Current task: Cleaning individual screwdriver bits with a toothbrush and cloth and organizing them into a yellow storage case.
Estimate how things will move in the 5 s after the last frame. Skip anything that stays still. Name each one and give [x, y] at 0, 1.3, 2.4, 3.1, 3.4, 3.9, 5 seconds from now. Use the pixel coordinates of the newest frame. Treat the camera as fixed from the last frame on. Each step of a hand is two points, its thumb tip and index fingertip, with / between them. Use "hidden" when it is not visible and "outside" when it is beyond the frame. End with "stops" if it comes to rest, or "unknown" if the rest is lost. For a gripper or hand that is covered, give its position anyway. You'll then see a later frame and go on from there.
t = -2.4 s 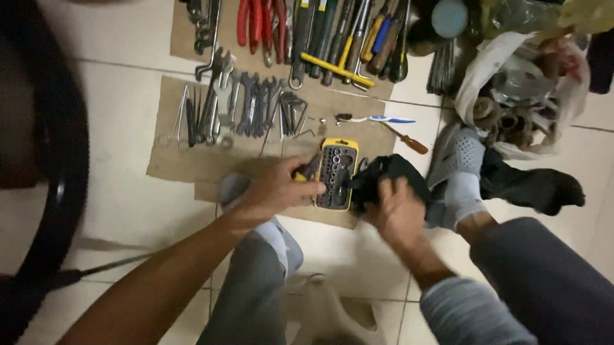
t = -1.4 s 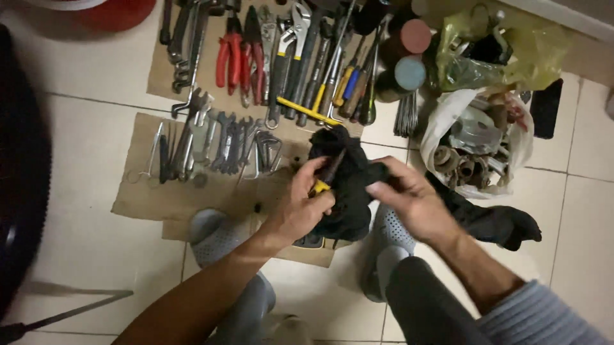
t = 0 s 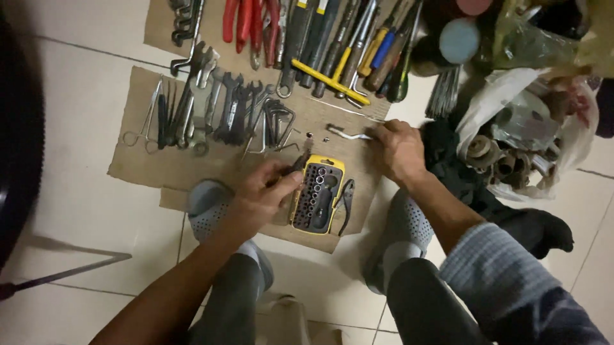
yellow and black screwdriver handle: [296, 166] [293, 168] [296, 166] [304, 178] [306, 175] [308, 167] [310, 170]
white and blue toothbrush: [363, 136] [356, 154] [361, 161] [370, 164] [368, 157] [363, 161] [367, 156]
left hand: [302, 174]/[296, 175] [294, 172]/[294, 185] [314, 172]/[302, 163] [309, 165]/[308, 174] [312, 166]/[312, 171] [312, 164]/[312, 176] [315, 172]/[315, 177]
right hand: [372, 141]/[372, 135] [363, 163]/[361, 157] [371, 171]/[368, 161] [373, 173]/[369, 164] [371, 169]/[367, 159] [367, 171]/[364, 161] [375, 169]/[374, 155]

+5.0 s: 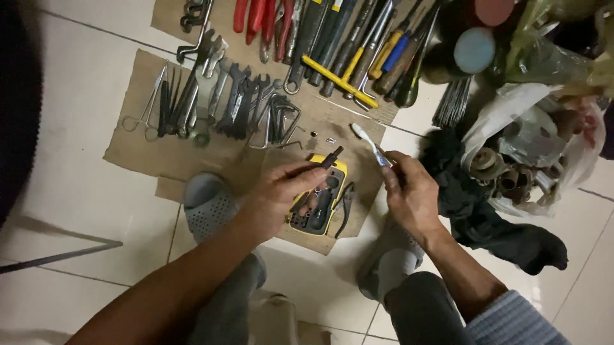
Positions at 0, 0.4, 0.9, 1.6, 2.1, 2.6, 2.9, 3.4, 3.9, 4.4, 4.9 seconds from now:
yellow and black screwdriver handle: [320, 167] [321, 176] [322, 179] [322, 173] [323, 172] [318, 175] [320, 174] [323, 174] [311, 167] stops
white and blue toothbrush: [378, 155] [360, 163] [361, 153] stops
small metal screwdriver bit: hidden hidden [387, 152] [348, 182] [347, 184] [347, 186] [348, 186] [352, 186] hidden hidden hidden
left hand: [326, 170]/[324, 175] [333, 190]/[326, 177] [328, 195]/[322, 179] [341, 180]/[333, 170] [339, 180]/[329, 166] [344, 189]/[333, 174] [345, 183]/[332, 172] [348, 189]/[336, 175] [338, 184]/[323, 173] [333, 179]/[316, 174] [334, 179]/[317, 175]
right hand: [385, 169]/[385, 155] [365, 175]/[360, 154] [393, 162]/[385, 157] [353, 190]/[350, 179] [350, 190]/[350, 182] [347, 196]/[352, 182] [343, 197]/[350, 186] [344, 199]/[352, 177] [368, 179]/[373, 167] [391, 184]/[397, 164] [389, 181]/[391, 169]

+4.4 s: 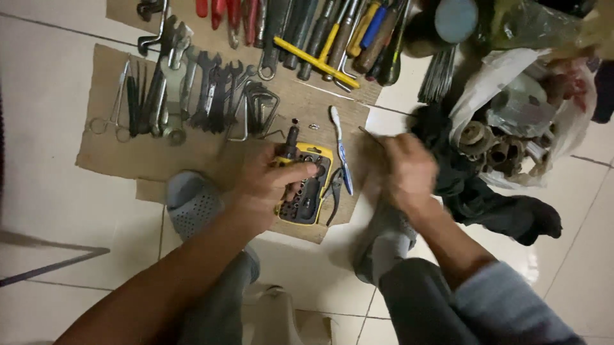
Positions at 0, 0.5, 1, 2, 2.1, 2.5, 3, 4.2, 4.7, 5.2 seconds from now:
yellow and black screwdriver handle: [287, 153] [291, 155] [293, 160] [262, 159] [261, 162] [266, 168] [266, 170] [263, 161] [278, 150] [281, 152]
small metal screwdriver bit: hidden hidden [323, 170] [331, 153] [331, 153] hidden hidden [316, 151] [305, 160] [304, 165]
left hand: [317, 168]/[300, 164] [318, 168]/[301, 164] [318, 173]/[302, 167] [286, 171]/[270, 158] [283, 175]/[269, 163] [284, 178]/[268, 165] [283, 179]/[270, 169] [283, 169]/[272, 170] [299, 158]/[286, 156] [301, 166]/[290, 161]
right hand: [381, 168]/[386, 146] [377, 166]/[378, 153] [321, 175]/[325, 161] [331, 156]/[330, 149] [329, 159]/[331, 150] [312, 161]/[310, 155] [304, 154]/[305, 157] [318, 155]/[314, 152] [307, 165]/[302, 157] [308, 173]/[300, 164]

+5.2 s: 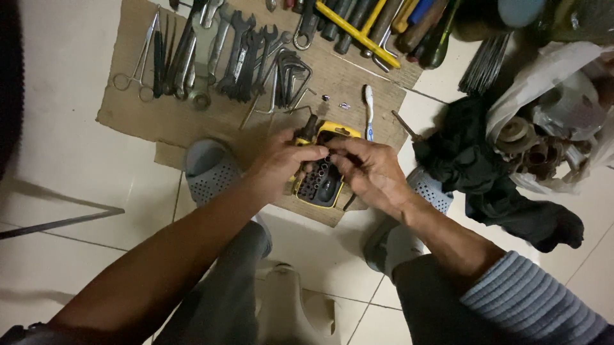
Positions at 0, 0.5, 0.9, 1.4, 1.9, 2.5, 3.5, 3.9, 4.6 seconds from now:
yellow and black screwdriver handle: [305, 135] [290, 146] [294, 153] [291, 152] [292, 150] [295, 148] [293, 149] [324, 139] [341, 141]
small metal screwdriver bit: [329, 151] hidden hidden hidden hidden hidden hidden [366, 152] [378, 158]
left hand: [326, 153]/[313, 145] [306, 155]/[285, 136] [313, 161]/[289, 143] [310, 162]/[289, 148] [310, 158]/[287, 143] [309, 158]/[287, 142] [316, 161]/[289, 149] [351, 150]/[338, 139] [371, 159]/[353, 144]
right hand: [335, 161]/[327, 150] [340, 145]/[334, 138] [326, 137]/[325, 137] [323, 139]/[325, 142] [326, 141]/[328, 141] [318, 149]/[323, 152] [345, 140]/[343, 134] [378, 158]/[382, 145] [384, 162]/[388, 149]

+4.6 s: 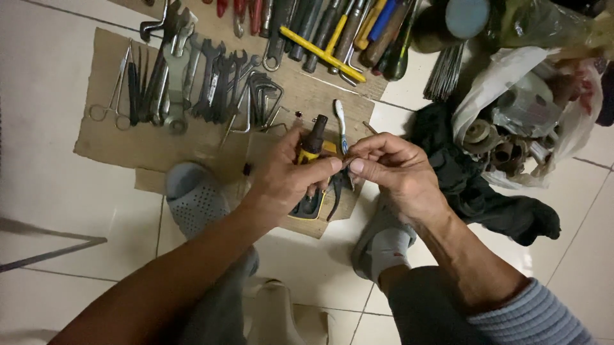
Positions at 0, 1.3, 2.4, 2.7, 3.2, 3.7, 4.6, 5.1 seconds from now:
yellow and black screwdriver handle: [310, 149] [328, 173] [327, 174] [325, 171] [325, 177] [326, 179] [273, 155] [271, 156]
small metal screwdriver bit: [346, 162] [360, 159] [356, 162] [364, 156] [364, 164] [361, 166] [305, 141] [302, 144]
left hand: [338, 163]/[322, 150] [344, 186]/[339, 184] [337, 187]/[332, 181] [341, 188]/[339, 170] [342, 173]/[342, 166] [337, 177]/[338, 168] [290, 162]/[278, 153] [288, 168]/[280, 155]
right hand: [353, 165]/[355, 152] [368, 156]/[370, 147] [359, 166]/[361, 158] [371, 160]/[370, 149] [372, 164]/[368, 164] [369, 166]/[366, 167] [326, 183]/[331, 183] [309, 194]/[313, 198]

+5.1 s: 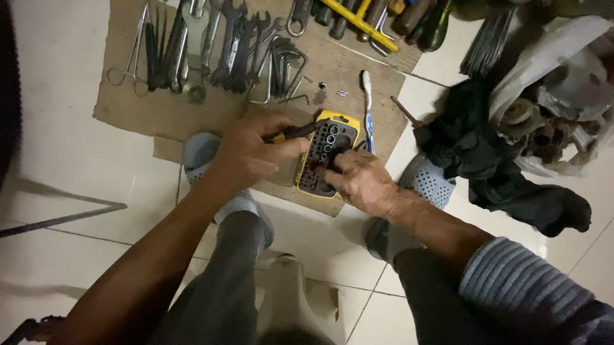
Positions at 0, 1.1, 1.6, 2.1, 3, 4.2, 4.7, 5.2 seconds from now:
yellow and black screwdriver handle: [289, 133] [293, 134] [290, 131] [293, 132] [290, 128] [297, 117] [295, 170] [288, 158]
small metal screwdriver bit: [323, 122] hidden hidden hidden hidden [331, 96] [326, 148] hidden
left hand: [307, 147]/[298, 133] [307, 142]/[300, 136] [306, 135]/[298, 128] [306, 140]/[297, 136] [304, 135]/[294, 133] [312, 138]/[304, 129] [306, 183]/[304, 174] [307, 167]/[298, 161]
right hand: [326, 175]/[330, 179] [330, 176]/[333, 172] [376, 162]/[387, 159] [351, 182]/[361, 180] [352, 181]/[357, 179] [290, 228]/[289, 225] [291, 318]/[295, 310] [385, 190]/[392, 190]

